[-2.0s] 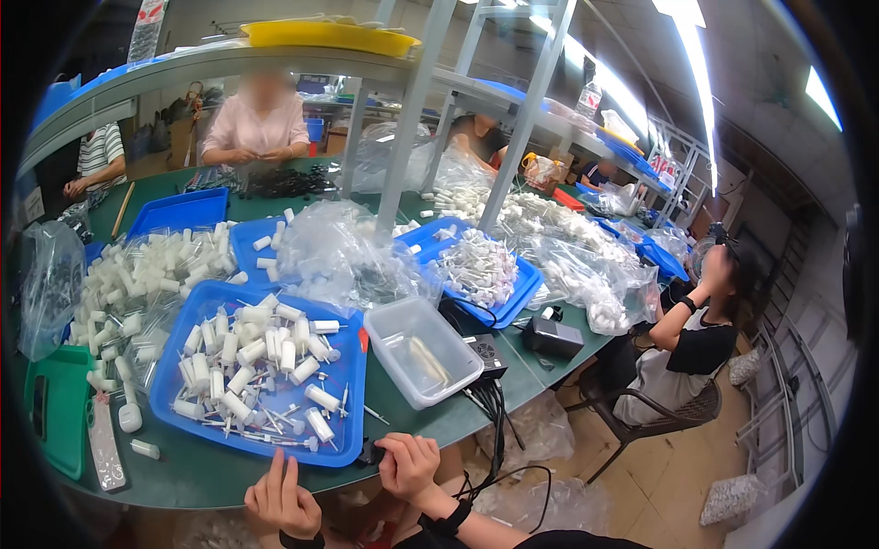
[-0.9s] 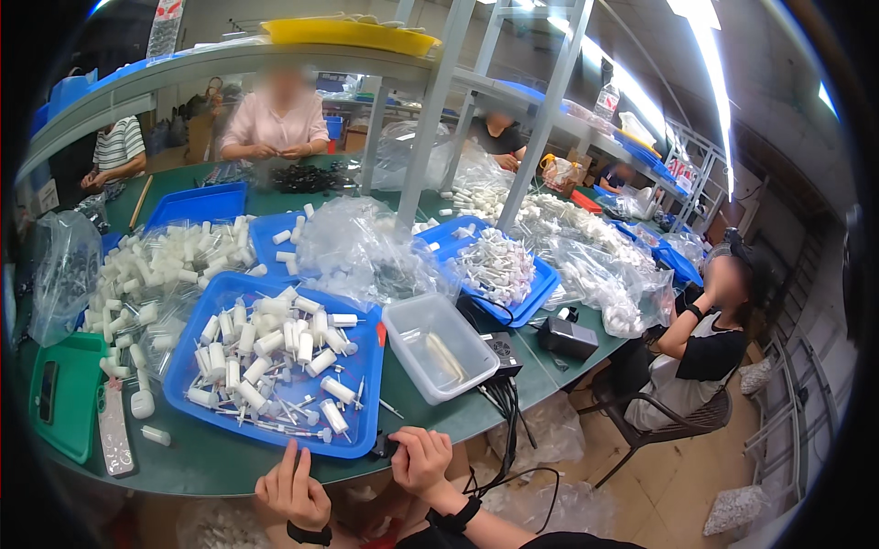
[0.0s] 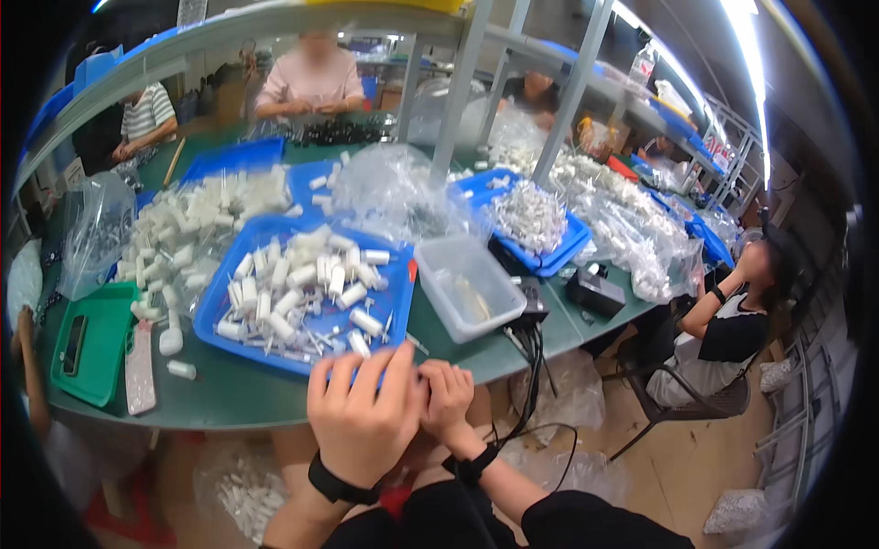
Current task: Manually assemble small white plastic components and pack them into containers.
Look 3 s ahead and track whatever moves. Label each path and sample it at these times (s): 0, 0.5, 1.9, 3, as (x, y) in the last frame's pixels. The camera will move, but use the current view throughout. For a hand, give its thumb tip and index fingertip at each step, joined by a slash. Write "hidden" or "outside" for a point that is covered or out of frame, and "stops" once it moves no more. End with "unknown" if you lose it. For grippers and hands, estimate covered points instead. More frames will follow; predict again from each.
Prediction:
left hand: (400, 375)/(405, 350) (556, 351)/(547, 342) (411, 432)/(414, 404) (288, 421)/(275, 395)
right hand: (427, 380)/(422, 369) (398, 226)/(404, 213) (412, 382)/(415, 373) (421, 383)/(419, 380)

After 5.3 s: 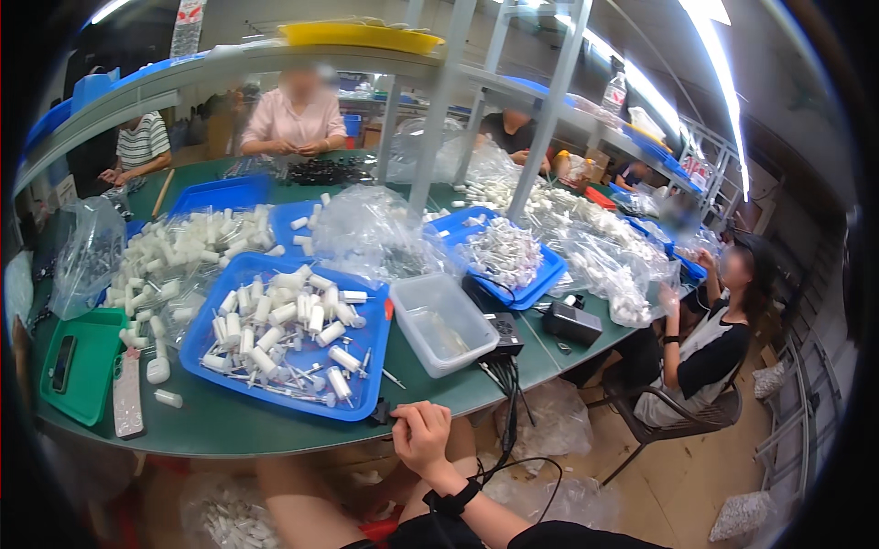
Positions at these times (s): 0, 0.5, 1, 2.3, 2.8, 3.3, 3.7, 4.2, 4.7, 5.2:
right hand: (404, 418)/(398, 414) (400, 420)/(395, 416) (389, 424)/(387, 421) (394, 421)/(393, 418) (392, 416)/(391, 415) (398, 414)/(396, 411) (400, 419)/(396, 416) (400, 415)/(397, 412) (406, 436)/(406, 418) (431, 385)/(442, 362)

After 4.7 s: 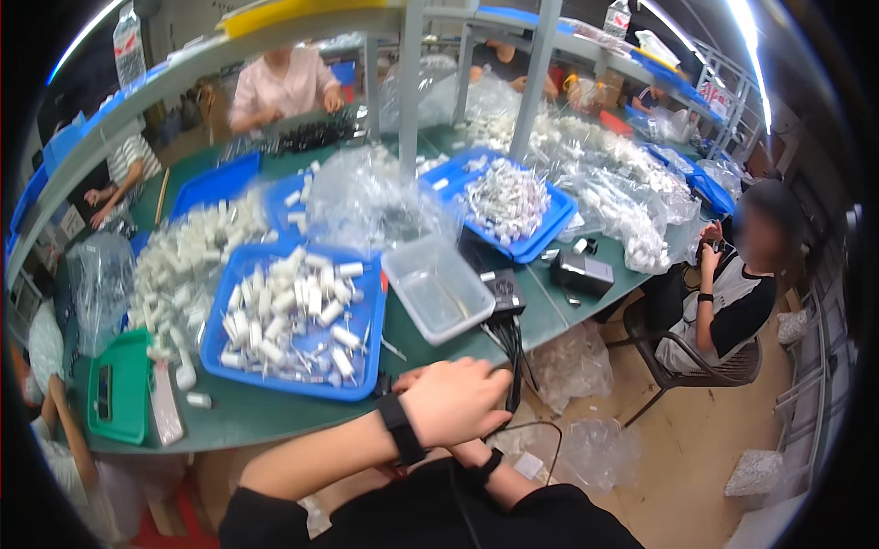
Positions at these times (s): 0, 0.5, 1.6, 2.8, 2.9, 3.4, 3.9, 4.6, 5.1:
stack of clear plastic containers: (437, 288) (431, 285) (420, 288) (449, 341) (447, 342) (449, 345) stops
left hand: (503, 415)/(492, 389) (418, 373)/(423, 331) (411, 357)/(422, 283) (433, 400)/(468, 351) (434, 401)/(466, 353) (443, 415)/(464, 361) (441, 404)/(463, 360) (438, 402)/(460, 362) (438, 415)/(457, 366)
right hand: (410, 400)/(408, 384) (427, 353)/(436, 329) (459, 342)/(457, 351) (465, 412)/(461, 408) (462, 412)/(459, 405) (461, 419)/(460, 410) (466, 420)/(468, 411) stops

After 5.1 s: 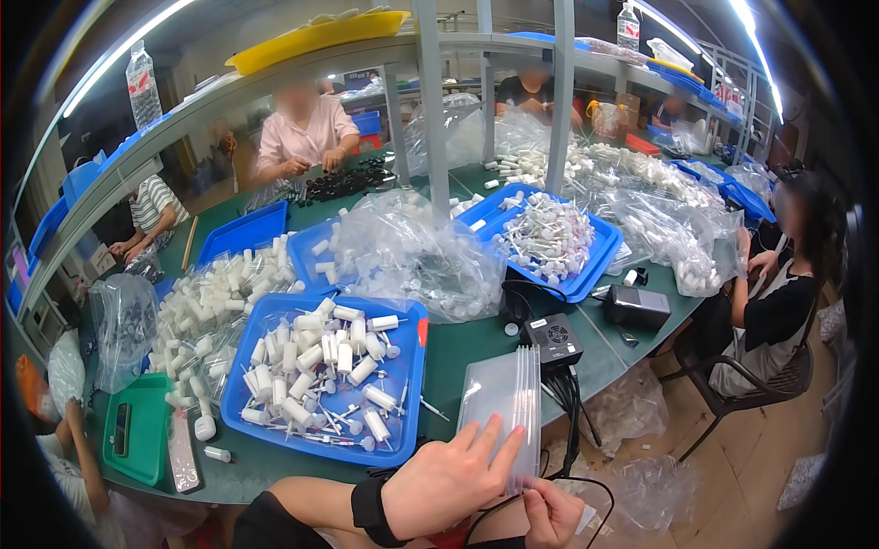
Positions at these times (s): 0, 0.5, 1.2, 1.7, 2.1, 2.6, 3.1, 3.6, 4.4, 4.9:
stack of clear plastic containers: (501, 410) (498, 407) (505, 409) (501, 409) (501, 408) (505, 411) (483, 407) (523, 416) (512, 425) (493, 425)
left hand: (492, 483)/(515, 429) (480, 490)/(512, 432) (485, 490)/(531, 437) (484, 489)/(522, 434) (484, 491)/(550, 431) (482, 487)/(549, 439) (464, 482)/(491, 451) (464, 491)/(469, 462) (459, 497)/(466, 457) (478, 500)/(494, 415)
right hand: (527, 492)/(525, 478) (525, 493)/(515, 483) (532, 490)/(526, 477) (524, 494)/(510, 481) (529, 490)/(520, 479) (491, 501)/(498, 487) (484, 495)/(491, 478) (509, 495)/(495, 474) (493, 498)/(495, 482) (530, 494)/(529, 477)

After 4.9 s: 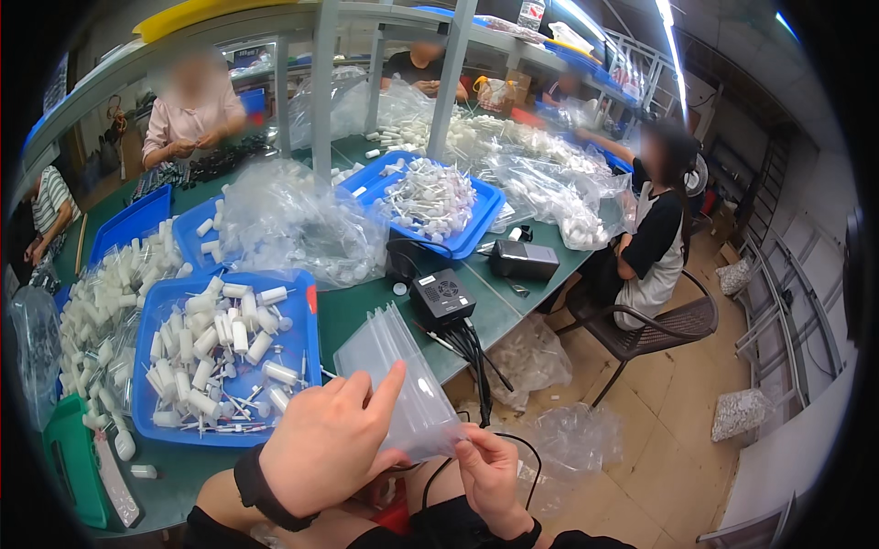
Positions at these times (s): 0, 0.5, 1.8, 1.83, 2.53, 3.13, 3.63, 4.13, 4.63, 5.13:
stack of clear plastic containers: (398, 384) (414, 380) (392, 351) (390, 348) (386, 333) stops
black camera with strap mount: hidden hidden hidden hidden hidden hidden (589, 421) (467, 470) (430, 514) (432, 508)
left hand: (406, 461)/(399, 369) (396, 461)/(405, 370) (376, 440)/(363, 323) (380, 431)/(362, 317) (496, 328)/(492, 312) (564, 356)/(552, 334) (618, 411)/(601, 357) (478, 471)/(487, 420) (453, 527)/(454, 476) (461, 532)/(437, 449)
right hand: (455, 448)/(448, 431) (470, 447)/(463, 432) (398, 427)/(388, 408) (395, 423)/(386, 402) (416, 479)/(466, 432) (565, 389)/(579, 363) (618, 394)/(598, 335) (477, 512)/(452, 521) (495, 476)/(489, 461) (447, 501)/(432, 488)

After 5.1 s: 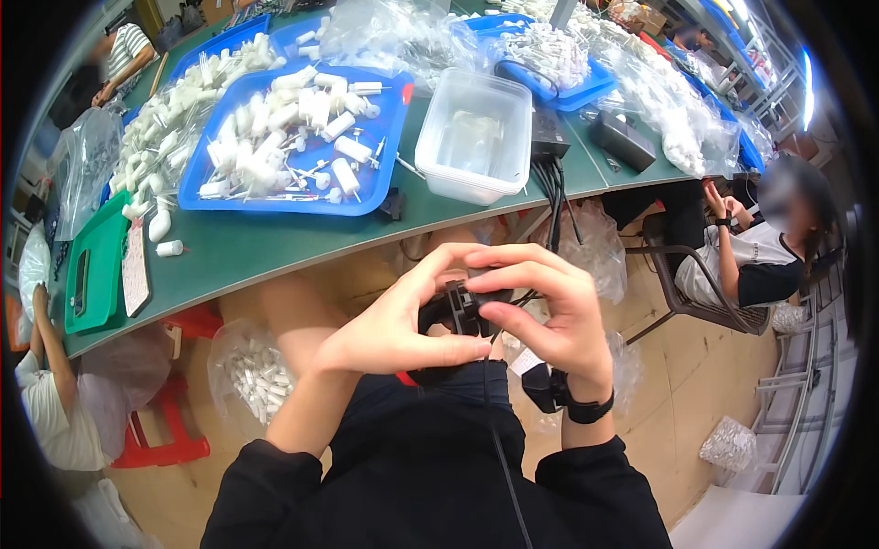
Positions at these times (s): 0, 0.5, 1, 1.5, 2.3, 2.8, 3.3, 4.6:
black camera with strap mount: (463, 314) (443, 307) (442, 311) (409, 347) (490, 367) (417, 358) (464, 371) (396, 332)
small black cap: (393, 203) (393, 203) (393, 203) (393, 203) (393, 203) (393, 203) (393, 203) (466, 323)
left hand: (484, 356)/(492, 254) (453, 343)/(459, 262) (481, 329)/(459, 279) (434, 358)/(445, 319) (441, 456)/(442, 336) (457, 409)/(451, 328) (497, 430)/(496, 376) (437, 377)/(417, 301)
right hand: (483, 312)/(475, 284) (478, 302)/(482, 278) (462, 320)/(491, 299) (568, 352)/(518, 328) (545, 339)/(503, 335) (446, 375)/(460, 336) (479, 266)/(459, 272) (465, 354)/(451, 289)

